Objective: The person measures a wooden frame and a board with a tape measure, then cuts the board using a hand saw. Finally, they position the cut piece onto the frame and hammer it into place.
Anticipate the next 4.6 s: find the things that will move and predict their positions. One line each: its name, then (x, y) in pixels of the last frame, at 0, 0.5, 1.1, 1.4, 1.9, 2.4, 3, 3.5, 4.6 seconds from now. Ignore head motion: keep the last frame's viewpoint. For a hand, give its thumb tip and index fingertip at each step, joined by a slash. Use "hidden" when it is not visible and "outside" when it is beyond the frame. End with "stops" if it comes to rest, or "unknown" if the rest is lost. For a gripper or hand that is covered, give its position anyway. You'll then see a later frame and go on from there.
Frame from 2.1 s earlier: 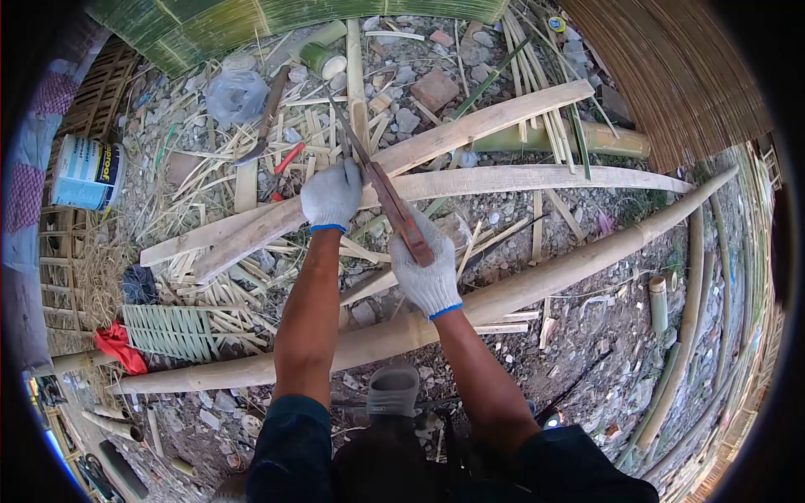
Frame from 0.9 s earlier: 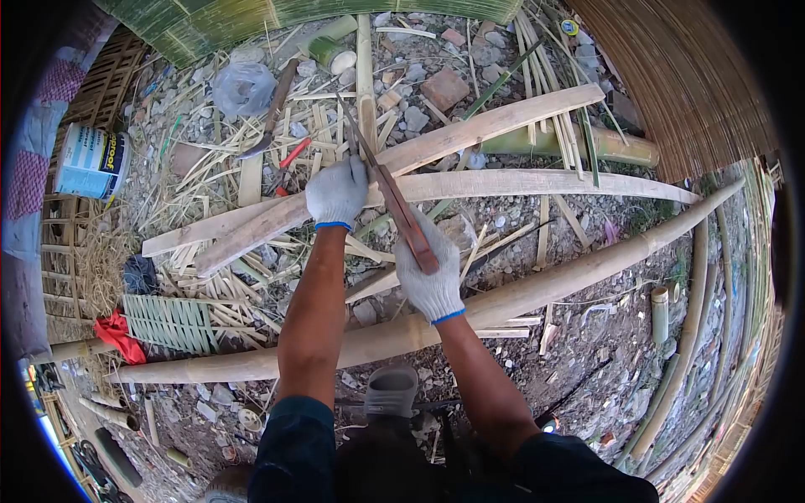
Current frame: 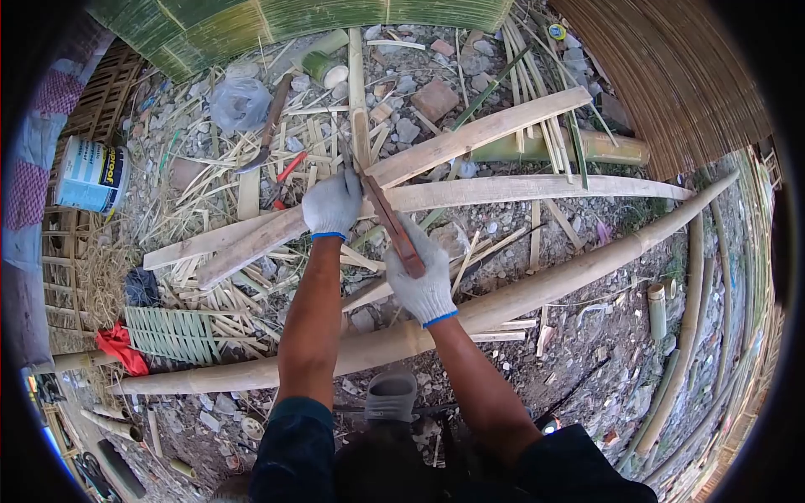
hand saw with wooden handle: (374, 189) (385, 227) (397, 240) (398, 249) (405, 265) (392, 231) (394, 227) (406, 244) (372, 182)
right hand: (392, 256)/(400, 215) (408, 300)/(416, 259) (421, 308)/(429, 269) (421, 317)/(433, 276) (428, 326)/(439, 286) (415, 295)/(426, 254) (413, 288)/(420, 250) (425, 314)/(434, 275) (399, 249)/(404, 211)

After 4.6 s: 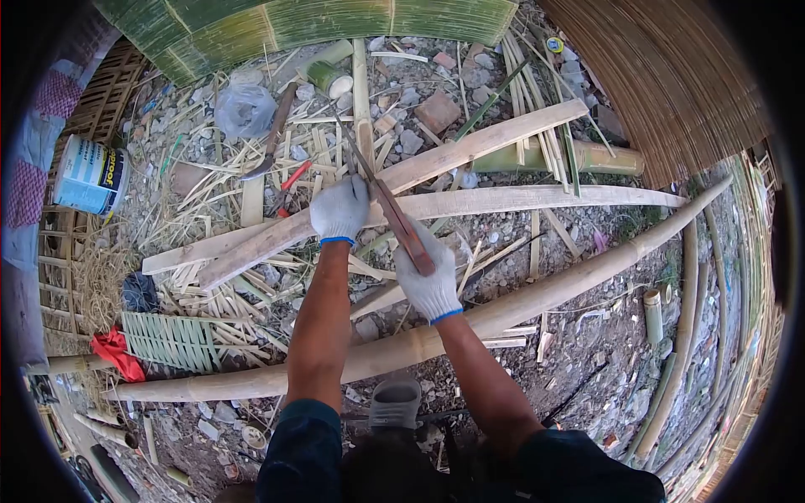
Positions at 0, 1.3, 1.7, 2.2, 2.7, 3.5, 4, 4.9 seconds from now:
hand saw with wooden handle: (381, 191) (383, 188) (382, 190) (381, 192) (382, 213) (418, 272) (415, 266) (399, 232)
shorter wooden plank: (395, 179) (396, 177) (395, 177) (397, 187) (394, 196) (395, 187) stops
left hand: (357, 178)/(353, 193) (359, 177)/(354, 191) (358, 178)/(353, 189) (356, 186)/(349, 192) (359, 194)/(353, 200) (357, 183)/(350, 192) stops
right hand: (407, 257)/(412, 220) (403, 256)/(410, 223) (402, 251)/(409, 218) (398, 253)/(408, 219) (395, 276)/(408, 242) (432, 334)/(443, 295) (438, 334)/(440, 297) (420, 300)/(424, 265)

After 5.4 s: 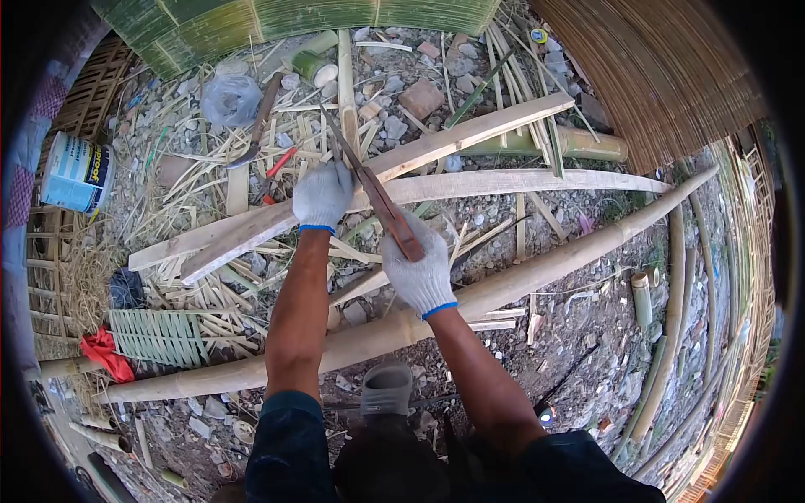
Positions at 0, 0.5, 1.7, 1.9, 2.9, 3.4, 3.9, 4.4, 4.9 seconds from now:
hand saw with wooden handle: (371, 182) (367, 179) (378, 196) (392, 224) (400, 237) (381, 197) (381, 196) (374, 189) (389, 215)
right hand: (395, 251)/(399, 217) (391, 245)/(399, 208) (399, 258)/(404, 225) (416, 289)/(423, 250) (422, 305)/(424, 266) (403, 260)/(408, 229) (404, 259)/(409, 223) (394, 247)/(399, 211) (409, 280)/(411, 240)

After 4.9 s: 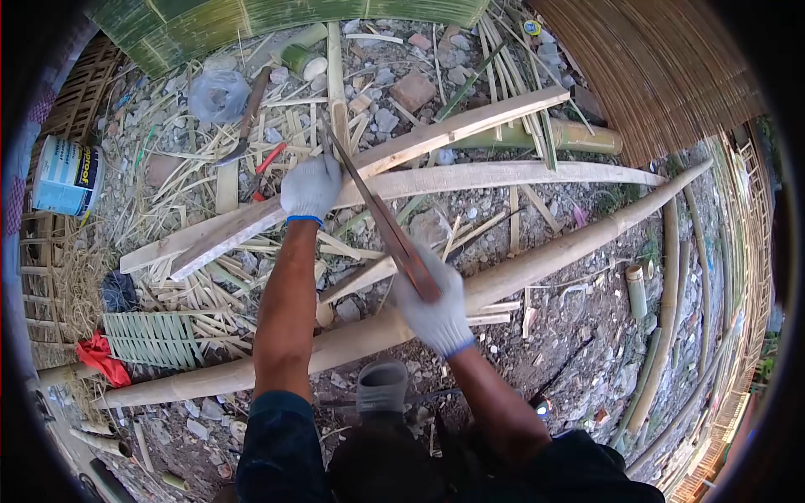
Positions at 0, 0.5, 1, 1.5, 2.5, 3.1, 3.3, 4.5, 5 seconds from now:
hand saw with wooden handle: (381, 211) (402, 248) (396, 241) (381, 210) (359, 169) (364, 180) (367, 183) (388, 259) (385, 252)
left hand: (330, 156)/(322, 170) (331, 153)/(323, 168) (330, 161)/(322, 176) (331, 157)/(323, 171) (330, 154)/(323, 171) (344, 180)/(333, 176) (351, 200)/(335, 186) (342, 189)/(328, 186) (343, 186)/(329, 186)
right hand: (402, 277)/(404, 237) (423, 307)/(424, 262) (418, 307)/(418, 267) (407, 272)/(406, 234) (377, 226)/(382, 194) (387, 237)/(394, 203) (389, 246)/(395, 208) (414, 334)/(426, 288) (409, 330)/(422, 280)

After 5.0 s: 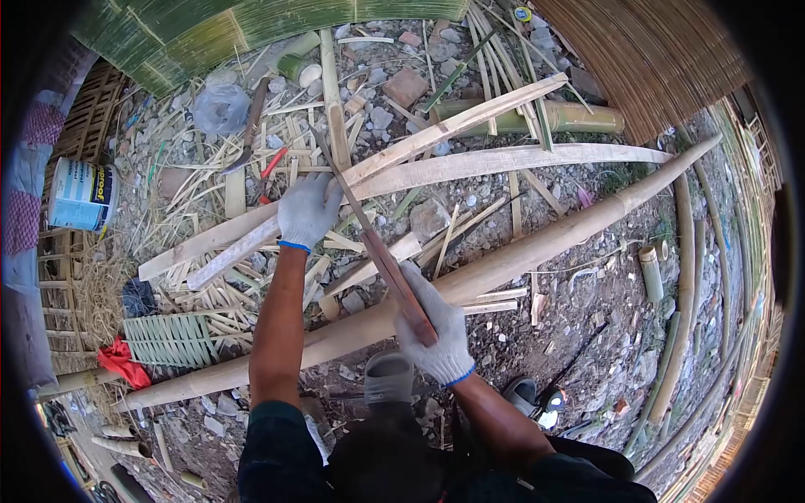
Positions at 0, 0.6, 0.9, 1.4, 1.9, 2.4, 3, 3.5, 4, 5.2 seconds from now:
hand saw with wooden handle: (372, 239) (386, 251) (371, 222) (392, 252) (369, 222) (350, 192) (379, 232) (351, 186) (387, 245) (389, 245)
shorter wooden plank: (374, 163) (365, 165) (359, 167) stops
right hand: (400, 314)/(410, 264) (416, 314)/(416, 277) (399, 289)/(404, 247) (422, 320)/(422, 283) (396, 284)/(397, 241) (376, 250)/(378, 213) (403, 297)/(406, 258) (383, 256)/(382, 218) (410, 303)/(413, 259) (413, 303)/(414, 260)

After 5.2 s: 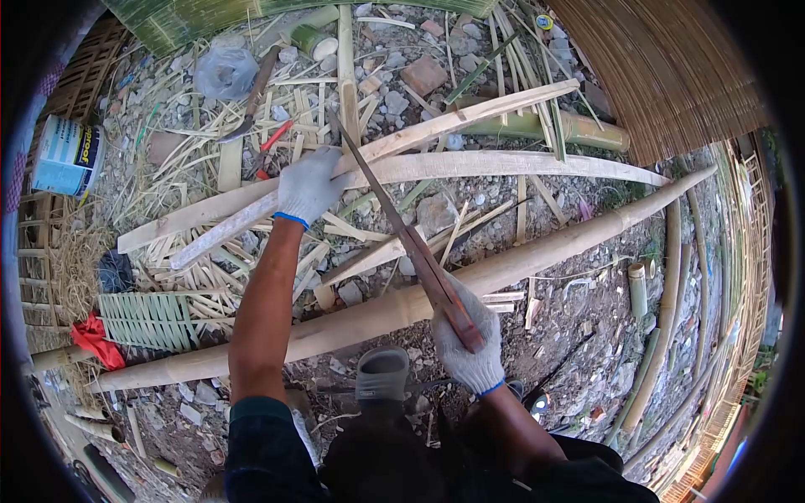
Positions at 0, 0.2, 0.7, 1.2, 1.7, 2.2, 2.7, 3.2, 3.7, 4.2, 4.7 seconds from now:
hand saw with wooden handle: (411, 239) (370, 164) (399, 221) (406, 236) (368, 174) (364, 158) (402, 224) (399, 227) (375, 175) (391, 209) (401, 234)
left hand: (347, 177)/(335, 162) (345, 169)/(334, 155) (346, 175)/(336, 159) (343, 173)/(335, 160) (351, 184)/(331, 170) (338, 168)/(324, 165) (340, 162)/(329, 169) stops
right hand: (432, 303)/(436, 258) (392, 221)/(397, 188) (419, 283)/(425, 242) (419, 298)/(427, 256) (392, 235)/(398, 202) (393, 218)/(396, 188) (423, 284)/(428, 249) (427, 299)/(435, 253) (401, 245)/(404, 209) (419, 274)/(421, 235) (423, 290)/(424, 252)

